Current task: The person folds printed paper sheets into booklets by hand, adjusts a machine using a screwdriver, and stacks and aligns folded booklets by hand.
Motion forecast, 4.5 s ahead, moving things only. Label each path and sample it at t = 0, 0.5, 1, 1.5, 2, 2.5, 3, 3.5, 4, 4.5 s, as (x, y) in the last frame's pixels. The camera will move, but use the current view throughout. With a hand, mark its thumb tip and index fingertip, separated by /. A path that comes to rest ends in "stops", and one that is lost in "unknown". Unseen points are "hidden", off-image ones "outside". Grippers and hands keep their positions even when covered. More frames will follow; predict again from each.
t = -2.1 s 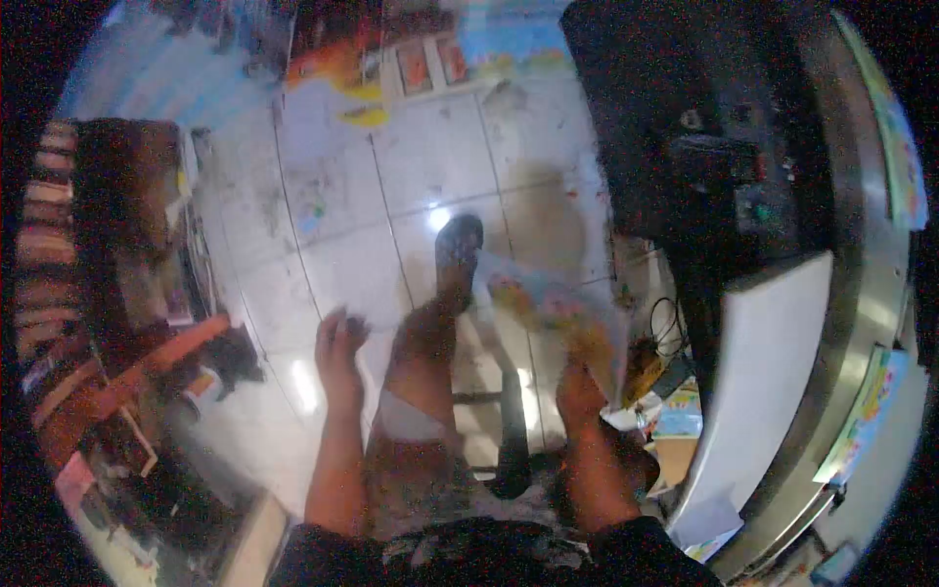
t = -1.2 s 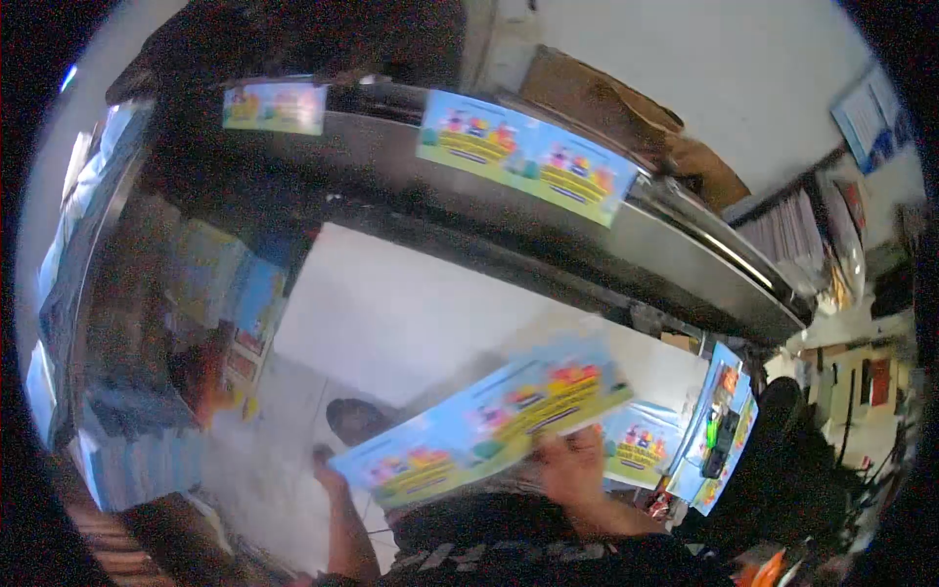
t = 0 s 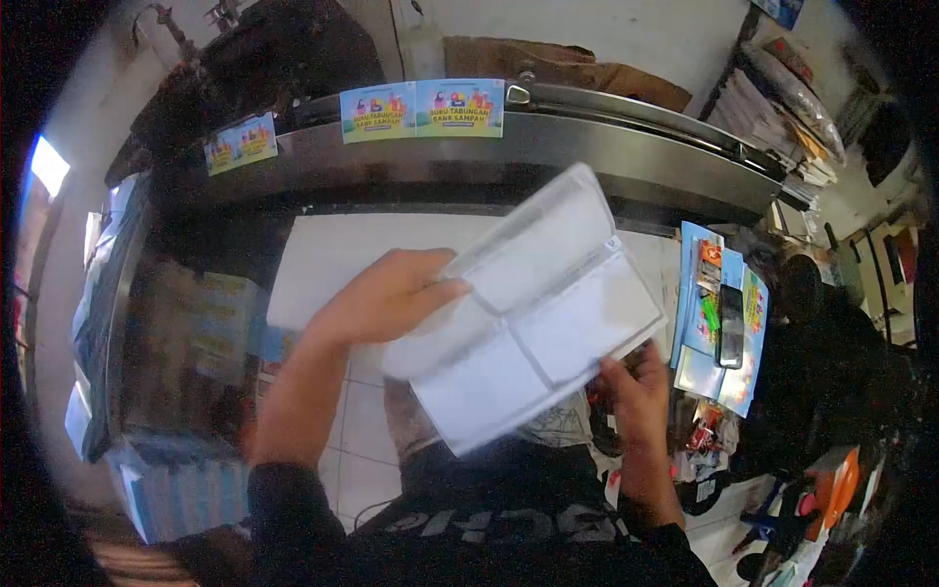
blue and yellow printed booklet: (521, 316) (544, 339) (615, 106) (442, 111) stops
blue and yellow printed booklet: hidden hidden (546, 311) (540, 312) (519, 315) (539, 311) (564, 239) (553, 219) (539, 305) (532, 322)
left hand: (459, 290)/(458, 282) (534, 301)/(547, 266) (392, 277)/(383, 262) (405, 284)/(398, 271) (399, 287)/(390, 274) (420, 285)/(411, 273) (409, 284)/(403, 271) stops
right hand: (603, 362)/(620, 332) (582, 288)/(564, 256) (662, 140)/(645, 122) (552, 371)/(554, 325) (560, 367)/(549, 314) (572, 371)/(558, 320) (648, 169)/(639, 154) (587, 267)/(579, 227) (590, 353)/(572, 320) (562, 371)/(560, 321)

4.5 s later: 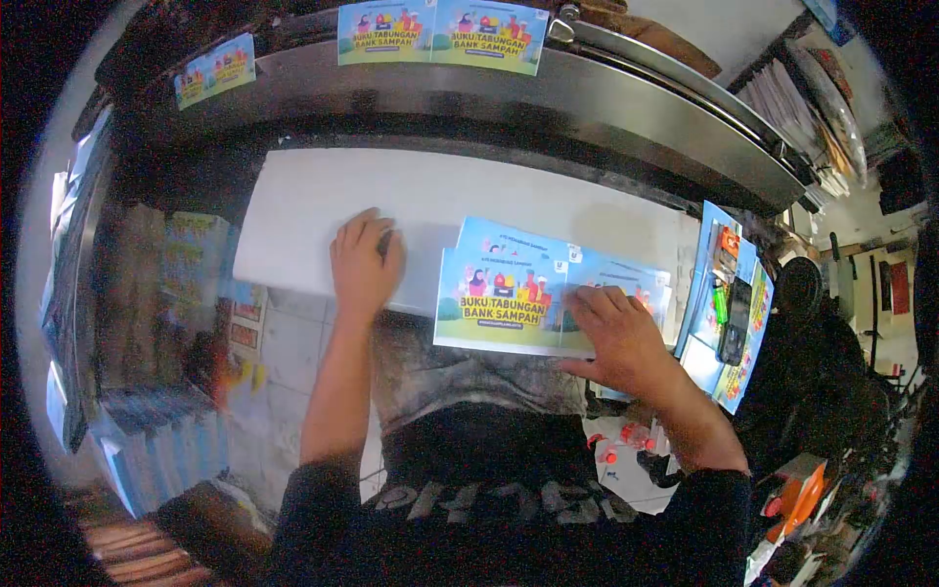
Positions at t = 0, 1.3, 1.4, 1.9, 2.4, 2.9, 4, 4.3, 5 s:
blue and yellow printed booklet: (546, 305) (230, 66) stops
blue and yellow printed booklet: hidden (532, 292) (529, 290) (515, 286) (523, 292) (672, 60) (479, 38) stops
blue and yellow printed booklet: hidden hidden hidden hidden hidden (544, 285) (486, 277) (478, 276) (677, 82)
right hand: (569, 359)/(573, 301) (580, 364)/(577, 303) (580, 364)/(579, 304) (578, 353)/(571, 289) (619, 277)/(613, 258) (722, 106)/(717, 83) (575, 352)/(576, 290) (582, 340)/(583, 286) (703, 149)/(693, 124)

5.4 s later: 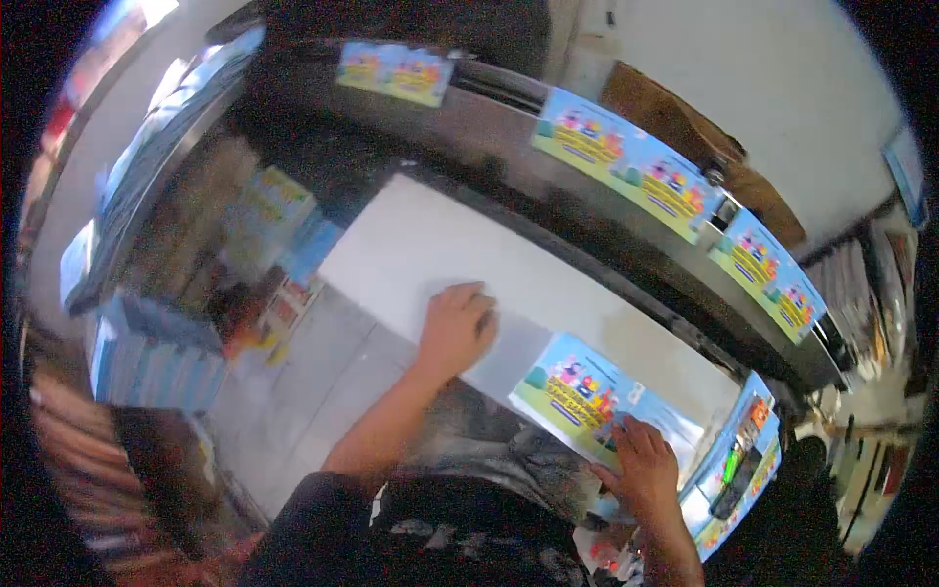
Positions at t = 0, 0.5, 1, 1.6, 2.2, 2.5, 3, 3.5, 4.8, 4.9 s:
blue and yellow printed booklet: (605, 408) (597, 404) (690, 328) (613, 160) (613, 160) (613, 160) (613, 160) (613, 160) hidden hidden
blue and yellow printed booklet: hidden hidden (607, 415) (592, 408) (733, 296) (774, 264) (386, 72) stops
blue and yellow printed booklet: hidden hidden hidden hidden (605, 412) (605, 412) (595, 403) (810, 229) (621, 160) (621, 160)
blue and yellow printed booklet: hidden hidden hidden hidden hidden hidden hidden (605, 413) (794, 233) (839, 226)
right hand: (593, 478)/(616, 432) (592, 476)/(614, 429) (769, 363)/(768, 358) (639, 440)/(658, 404) (803, 323)/(803, 312) (783, 321)/(782, 291) (609, 461)/(631, 421) (822, 318)/(830, 291) (826, 324)/(830, 292) (841, 297)/(847, 266)

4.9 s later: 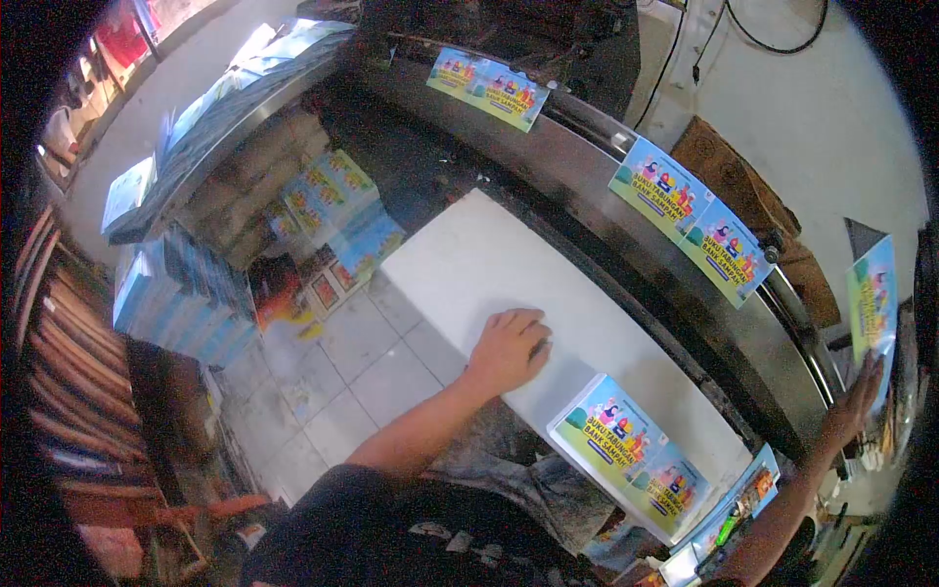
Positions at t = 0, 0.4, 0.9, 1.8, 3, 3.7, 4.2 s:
blue and yellow printed booklet: (871, 316) (800, 347) (800, 347) (800, 347) (800, 347) hidden hidden
blue and yellow printed booklet: (631, 456) (631, 456) (633, 454) (513, 91) stops
blue and yellow printed booklet: hidden hidden hidden hidden (626, 453) (638, 453) (836, 335)
left hand: (546, 349)/(546, 333) (545, 348)/(545, 334) (580, 493)/(606, 459) (573, 398)/(577, 364) (565, 385)/(569, 366) stops
right hand: (861, 382)/(872, 354) (715, 451)/(728, 434) (667, 487)/(675, 467) (686, 465)/(709, 433) (683, 470)/(701, 446) (643, 500)/(656, 469) (838, 392)/(846, 367)

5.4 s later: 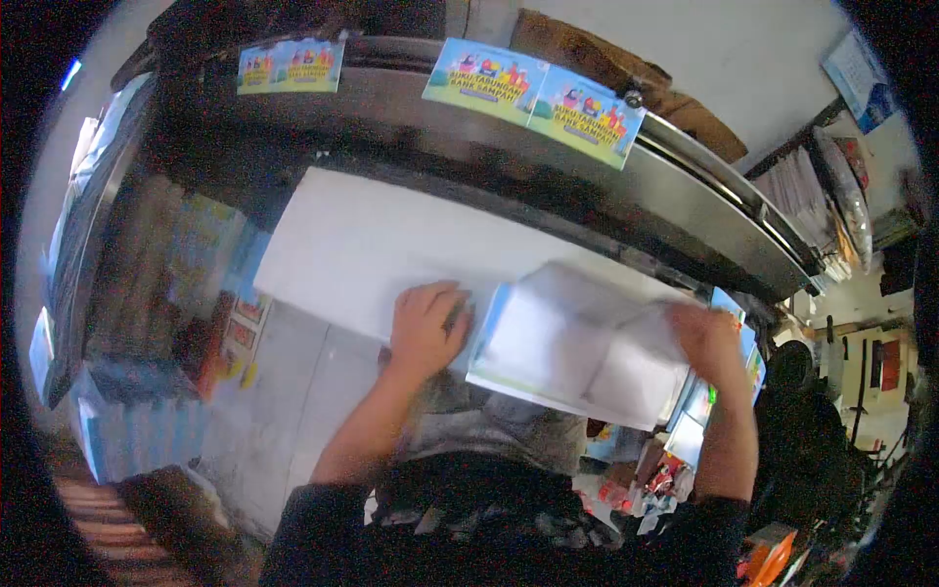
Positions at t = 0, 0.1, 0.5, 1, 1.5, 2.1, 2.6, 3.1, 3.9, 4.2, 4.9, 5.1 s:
blue and yellow printed booklet: (594, 340) (725, 174) (252, 70) (252, 70) (252, 70) (252, 70) (252, 70) (252, 70) (252, 70) hidden hidden hidden
blue and yellow printed booklet: hidden (569, 356) (569, 356) (535, 359) (727, 156) (517, 90) stops
blue and yellow printed booklet: hidden hidden hidden hidden (562, 360) (549, 351) (553, 355) (730, 176) (520, 102) stops
blue and yellow printed booklet: hidden hidden hidden hidden hidden hidden hidden (569, 360) (567, 353) (543, 353) (731, 165) (526, 96)
right hand: (682, 325)/(675, 314) (790, 228)/(790, 200) (680, 295)/(682, 266) (594, 406)/(595, 366) (754, 204)/(760, 181) (591, 415)/(596, 355) (602, 392)/(605, 347) (763, 226)/(753, 198) (592, 399)/(601, 358) (566, 411)/(579, 361) (762, 221)/(763, 198) (693, 282)/(700, 262)

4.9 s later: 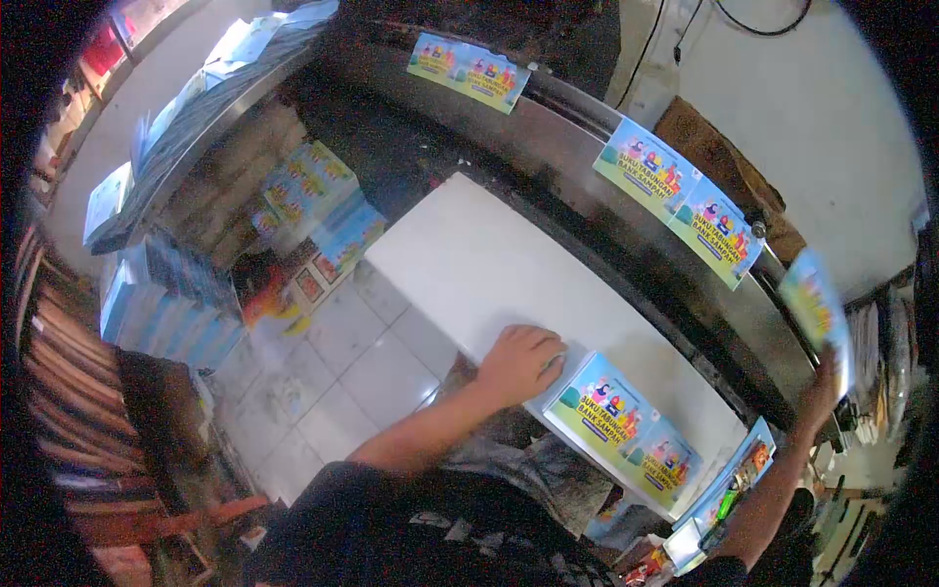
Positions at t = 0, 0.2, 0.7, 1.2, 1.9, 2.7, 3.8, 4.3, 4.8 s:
blue and yellow printed booklet: (816, 311) (680, 195) (680, 195) (680, 195) (680, 195) (680, 195) (680, 195) hidden hidden
blue and yellow printed booklet: (622, 433) (622, 433) (619, 422) (618, 439) (465, 67) stops
blue and yellow printed booklet: hidden hidden hidden hidden (623, 436) (647, 423) (679, 194) stops
blue and yellow printed booklet: hidden hidden hidden hidden hidden hidden (616, 425) (622, 430) (795, 322)
right hand: (821, 367)/(829, 346) (747, 403)/(759, 387) (619, 484)/(648, 442) (672, 457)/(672, 440) (717, 426)/(725, 408) (724, 425)/(726, 427) (621, 489)/(645, 446) (647, 472)/(655, 447) (812, 366)/(819, 347)

